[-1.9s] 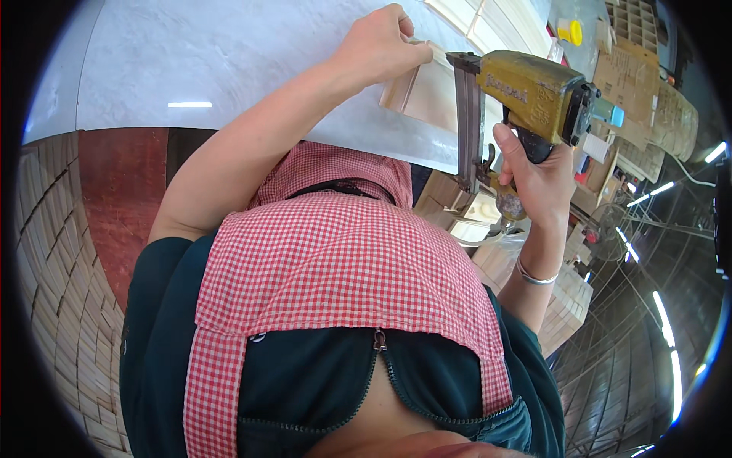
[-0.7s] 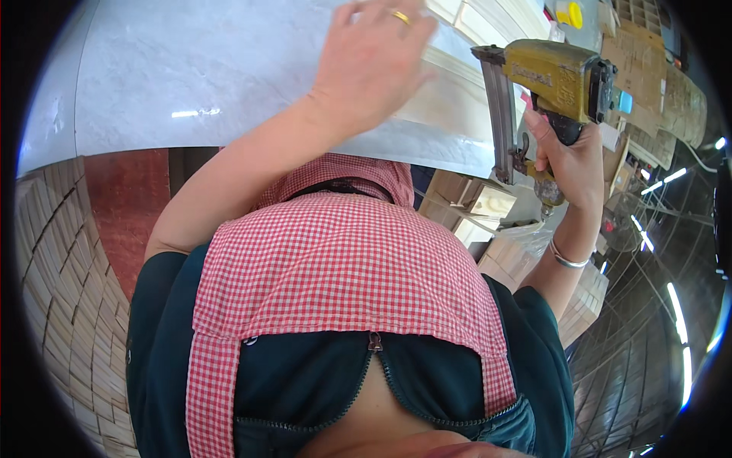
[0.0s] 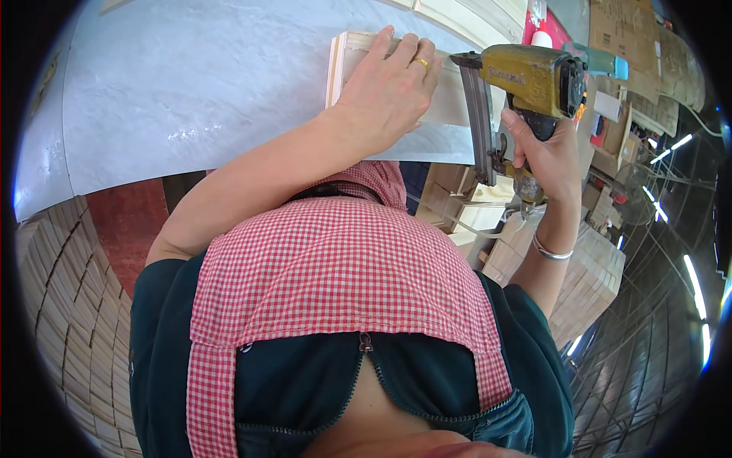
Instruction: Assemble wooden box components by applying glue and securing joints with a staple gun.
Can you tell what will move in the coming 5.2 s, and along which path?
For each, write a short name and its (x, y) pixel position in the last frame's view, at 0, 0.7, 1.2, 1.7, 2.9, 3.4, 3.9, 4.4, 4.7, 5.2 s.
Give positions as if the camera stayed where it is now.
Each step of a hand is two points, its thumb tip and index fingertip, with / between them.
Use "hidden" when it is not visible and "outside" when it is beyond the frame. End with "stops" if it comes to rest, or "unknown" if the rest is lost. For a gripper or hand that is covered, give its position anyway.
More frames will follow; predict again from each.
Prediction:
yellow pneumatic staple gun: (523, 97) (551, 128) (523, 129) (522, 138) stops
assembled wooden box: (412, 82) (422, 86) (141, 78) (101, 154) hidden hidden hidden hidden hidden hidden
left hand: (413, 102)/(430, 57) (403, 107)/(432, 55) (106, 136)/(147, 103) (124, 192)/(103, 180) unknown
right hand: (505, 115)/(511, 119) (533, 134)/(538, 135) (512, 142)/(533, 134) (502, 98)/(517, 90) (238, 100)/(218, 73) unknown

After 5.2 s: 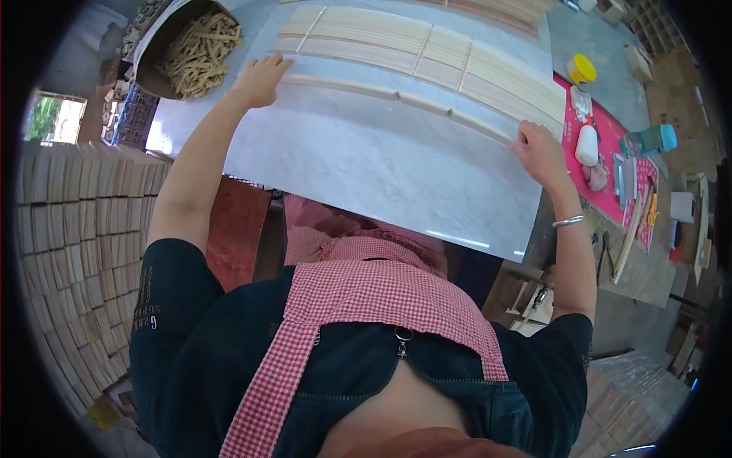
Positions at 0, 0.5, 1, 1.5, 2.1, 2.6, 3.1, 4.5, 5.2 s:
grooved folding wooden frame strip: (398, 97) (395, 106) (374, 141) (382, 145) (373, 150) (385, 156) (370, 157) (383, 147) (385, 151)
tan rubber band: hidden hidden hidden hidden hidden hidden (204, 33) (354, 148) (388, 170)
left hand: (263, 83)/(283, 65) (273, 130)/(275, 120) (301, 132)/(311, 123) (320, 131)/(319, 115) (319, 178)/(316, 125) (330, 187)/(339, 144) (336, 183)/(328, 132) (319, 171)/(312, 120) (313, 173)/(308, 127)
right hand: (515, 147)/(521, 135) (490, 169)/(490, 149) (373, 177)/(382, 168) (366, 174)/(379, 167) (324, 188)/(303, 172) (271, 129)/(255, 119) (191, 36)/(196, 35) (350, 205)/(348, 194) (472, 172)/(466, 146)

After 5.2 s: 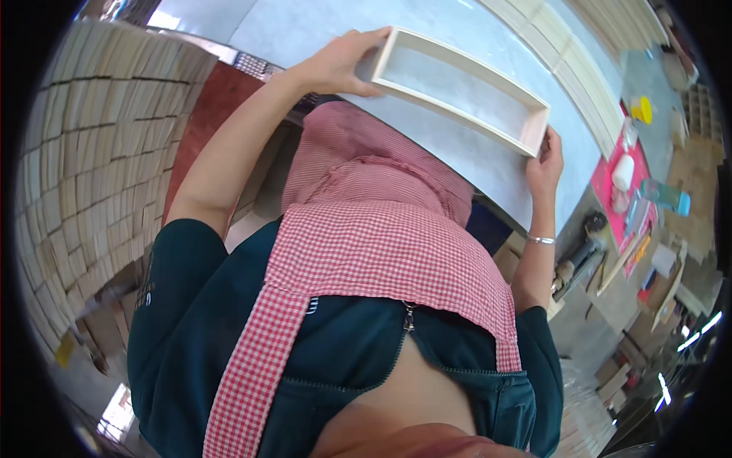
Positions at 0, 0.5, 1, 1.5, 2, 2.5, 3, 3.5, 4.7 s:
grooved folding wooden frame strip: (460, 92) (458, 90) (455, 90) (467, 105) (478, 90) stops
white glue bottle with red nozzle: (623, 172) (623, 172) (623, 172) (623, 172) (623, 172) (629, 175) (519, 126) (477, 96) (542, 117)
left hand: (372, 85)/(387, 32) (369, 70)/(374, 60) (364, 75)/(366, 59) (367, 44)/(367, 52) (365, 37)/(365, 32) (360, 28)/(366, 26) (355, 40)/(362, 29) (354, 42)/(361, 30) (350, 38)/(345, 40)
right hand: (530, 148)/(536, 122) (529, 144)/(536, 119) (528, 150)/(526, 142) (549, 156)/(541, 152) (610, 157)/(618, 165) (626, 169)/(628, 182) (527, 139)/(549, 127) (471, 105)/(506, 89) (530, 119)/(568, 118)

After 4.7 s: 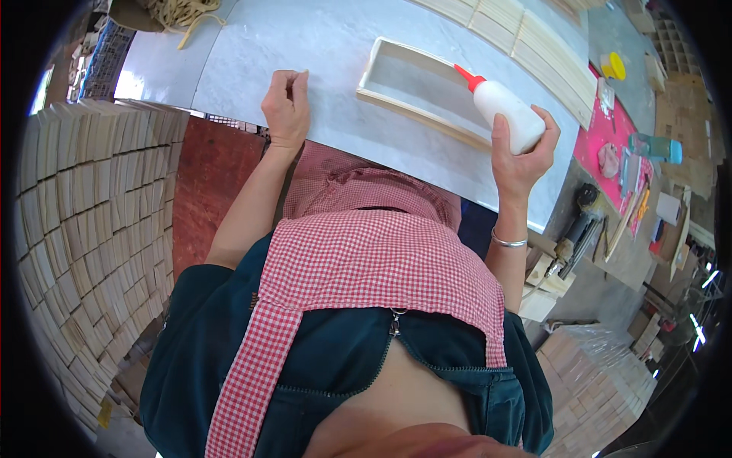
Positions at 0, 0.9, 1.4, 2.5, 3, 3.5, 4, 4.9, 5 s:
white glue bottle with red nozzle: (506, 113) (526, 173) (533, 202) (514, 192) (549, 216) (611, 140) (601, 133) stops
wide thin wooden panel: hidden hidden hidden hidden hidden hidden (546, 307) (496, 336) (518, 341)
left hand: (304, 77)/(301, 80) (291, 71)/(287, 81) (292, 69)/(287, 81) (300, 73)/(294, 85) (286, 70)/(283, 87) (286, 66)/(278, 82) (277, 41)/(265, 64) (256, 65)/(254, 59) (252, 73)/(250, 67)

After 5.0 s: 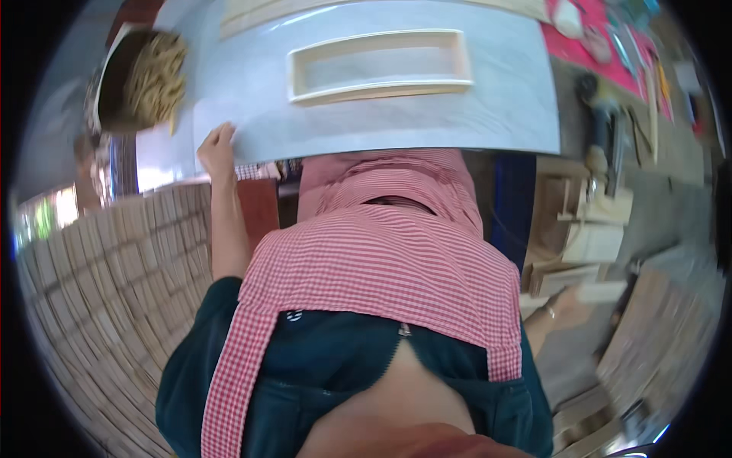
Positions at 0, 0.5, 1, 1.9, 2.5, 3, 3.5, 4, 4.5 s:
wide thin wooden panel: (595, 293) (415, 42) (369, 68) (361, 69) (380, 72) stops
narrow wooden slat: (653, 112) (653, 112) (653, 112) (653, 112) (653, 112) (653, 112) (653, 112) (653, 112) (679, 113)
left hand: (230, 128)/(229, 124) (221, 145)/(226, 144) (201, 130)/(213, 139) (304, 105)/(296, 97) (301, 109)/(292, 102) (298, 107)/(290, 99) (293, 110)/(287, 106) (239, 143)/(243, 143) (216, 143)/(219, 145)
right hand: (588, 275)/(583, 288) (494, 104)/(497, 49) (454, 89)/(435, 32) (442, 80)/(416, 36) (490, 86)/(490, 71) (483, 93)/(483, 93) (478, 94)/(481, 97) (647, 130)/(649, 137) (662, 149)/(659, 150)

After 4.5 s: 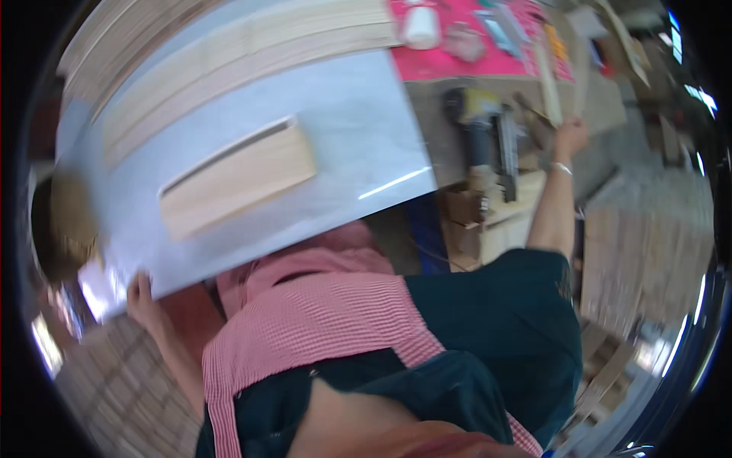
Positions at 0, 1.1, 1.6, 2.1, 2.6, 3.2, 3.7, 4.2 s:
narrow wooden slat: (579, 74) (219, 145) (222, 139) (223, 141) (225, 145) (222, 153) stops
left hand: (140, 276)/(143, 275) (165, 178)/(165, 170) (168, 173)/(168, 165) (167, 173)/(170, 168) (167, 180)/(170, 173) (165, 197)/(169, 186) (263, 184)/(239, 151) (286, 188)/(271, 157)
right hand: (565, 117)/(562, 118) (304, 106)/(303, 97) (303, 103)/(301, 96) (308, 94)/(309, 93) (312, 101)/(316, 96) (315, 124)/(317, 115) (310, 133)/(314, 123) (304, 139)/(305, 131)

